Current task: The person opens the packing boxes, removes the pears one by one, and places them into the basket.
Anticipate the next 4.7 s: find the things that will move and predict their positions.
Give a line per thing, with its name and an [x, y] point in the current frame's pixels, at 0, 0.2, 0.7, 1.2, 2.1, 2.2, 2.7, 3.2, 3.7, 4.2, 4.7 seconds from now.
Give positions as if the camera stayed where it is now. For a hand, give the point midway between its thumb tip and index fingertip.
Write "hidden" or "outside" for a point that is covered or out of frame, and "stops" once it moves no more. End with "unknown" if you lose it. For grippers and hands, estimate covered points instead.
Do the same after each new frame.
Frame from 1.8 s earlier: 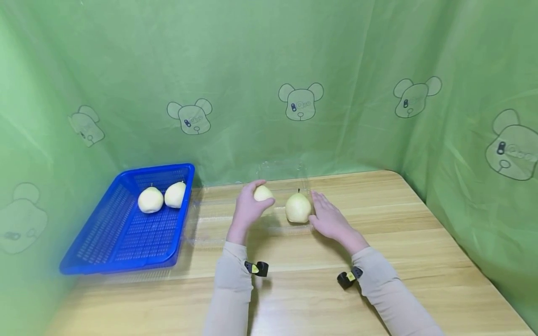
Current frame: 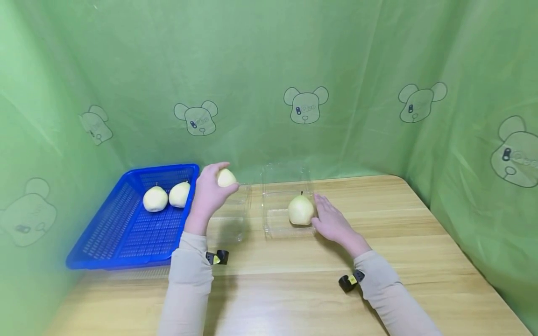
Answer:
pale yellow pear: [225, 181] [218, 180] [205, 180] [190, 178] [175, 173] [172, 173] [164, 173] [158, 175] [153, 179] [150, 183] [146, 187]
left hand: [247, 174] [239, 173] [227, 174] [213, 171] [196, 166] [195, 166] [186, 164] [178, 165] [172, 168] [168, 170] [165, 174]

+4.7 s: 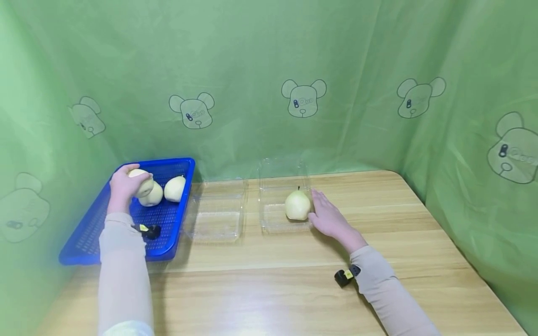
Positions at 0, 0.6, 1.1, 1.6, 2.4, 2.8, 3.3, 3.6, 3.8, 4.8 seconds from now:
pale yellow pear: [140, 182] [137, 190] [135, 193] [134, 197] [135, 202] [137, 205] [140, 208] stops
left hand: [160, 169] [156, 176] [154, 180] [153, 184] [153, 189] [156, 193] [162, 198] [163, 199] [163, 199] [156, 192]

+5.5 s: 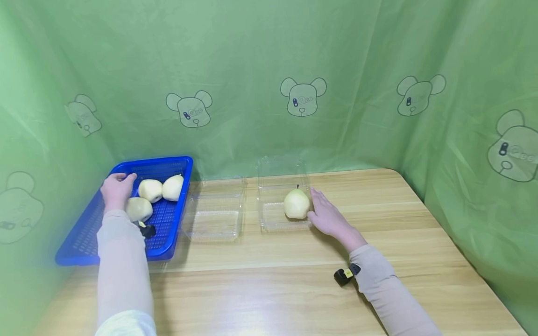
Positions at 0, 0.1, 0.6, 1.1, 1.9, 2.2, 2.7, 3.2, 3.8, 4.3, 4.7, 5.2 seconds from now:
left hand: [144, 173] [144, 171] [141, 163] [140, 155] [155, 140] [171, 142] [203, 154] [235, 156] unknown

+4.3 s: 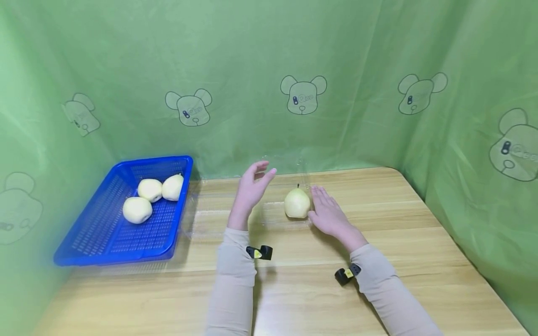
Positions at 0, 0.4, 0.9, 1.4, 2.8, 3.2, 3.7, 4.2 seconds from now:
left hand: [285, 166] [297, 173] [303, 183] [308, 191] [308, 196] [310, 197] stops

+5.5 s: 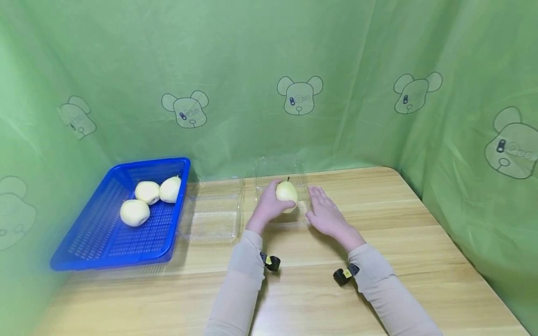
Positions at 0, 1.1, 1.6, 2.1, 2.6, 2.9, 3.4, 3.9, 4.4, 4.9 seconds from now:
pale yellow pear with stem: [286, 196] [278, 189] [264, 185] [249, 182] [235, 180] [228, 179] [217, 177] [204, 175] [189, 172] [174, 166]
left hand: [302, 190] [293, 186] [280, 183] [266, 180] [251, 178] [244, 177] [234, 175] [220, 172] [204, 169] [189, 163]

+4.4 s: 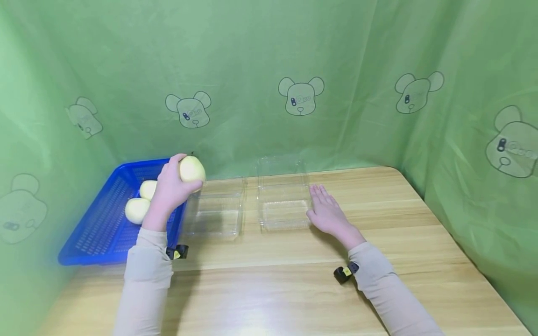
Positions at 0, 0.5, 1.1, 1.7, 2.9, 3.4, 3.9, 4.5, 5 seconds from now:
pale yellow pear with stem: [192, 171] [177, 165] [167, 161] [163, 163] [159, 177] [160, 189] [160, 197] [163, 203] [164, 206]
left hand: [207, 168] [192, 162] [183, 158] [178, 159] [175, 172] [178, 183] [180, 192] [184, 198] [186, 203]

